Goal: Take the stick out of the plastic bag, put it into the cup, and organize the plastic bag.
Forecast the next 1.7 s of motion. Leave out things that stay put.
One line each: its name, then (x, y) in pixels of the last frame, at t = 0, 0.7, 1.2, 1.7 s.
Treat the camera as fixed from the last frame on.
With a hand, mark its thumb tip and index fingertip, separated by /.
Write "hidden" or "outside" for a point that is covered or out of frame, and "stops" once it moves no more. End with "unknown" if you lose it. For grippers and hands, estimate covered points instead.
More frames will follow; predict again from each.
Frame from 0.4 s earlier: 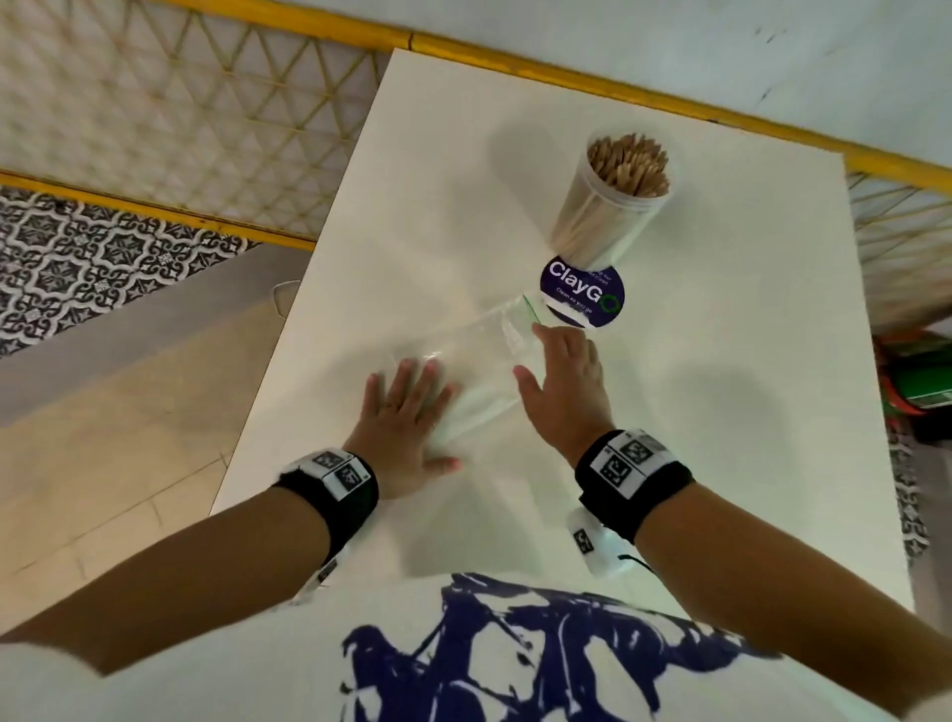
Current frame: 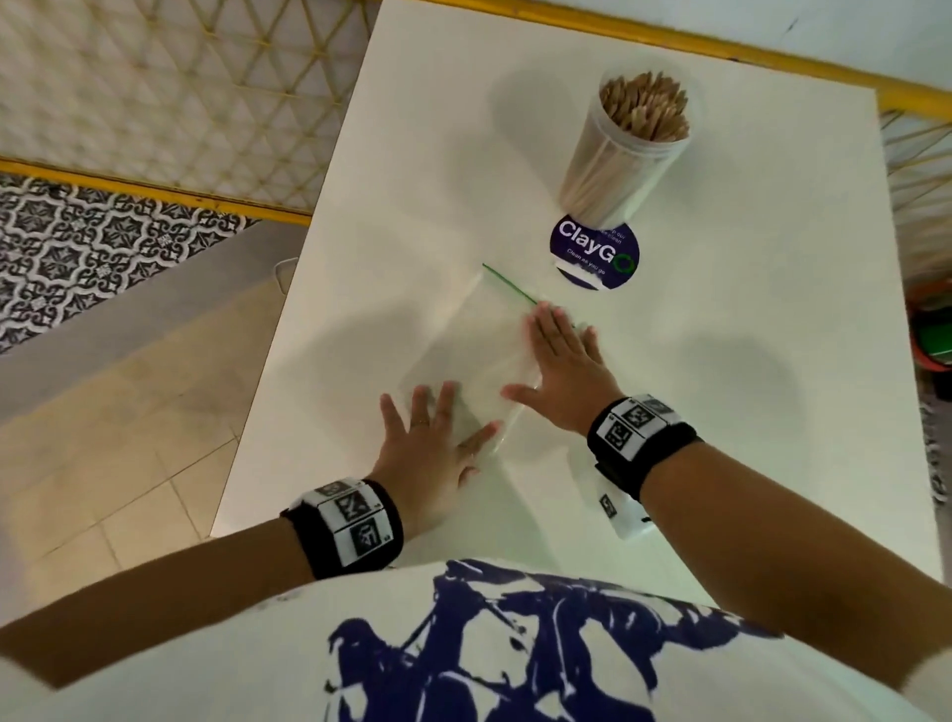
clear plastic zip bag with green seal: (480, 362) (489, 382) (486, 372) (434, 221)
left hand: (476, 460)/(496, 415) (489, 353)/(505, 302) (473, 340)/(453, 280) (413, 324)/(391, 270)
right hand: (502, 386)/(533, 314) (509, 404)/(513, 317) (523, 397)/(547, 329) (446, 335)/(466, 288)

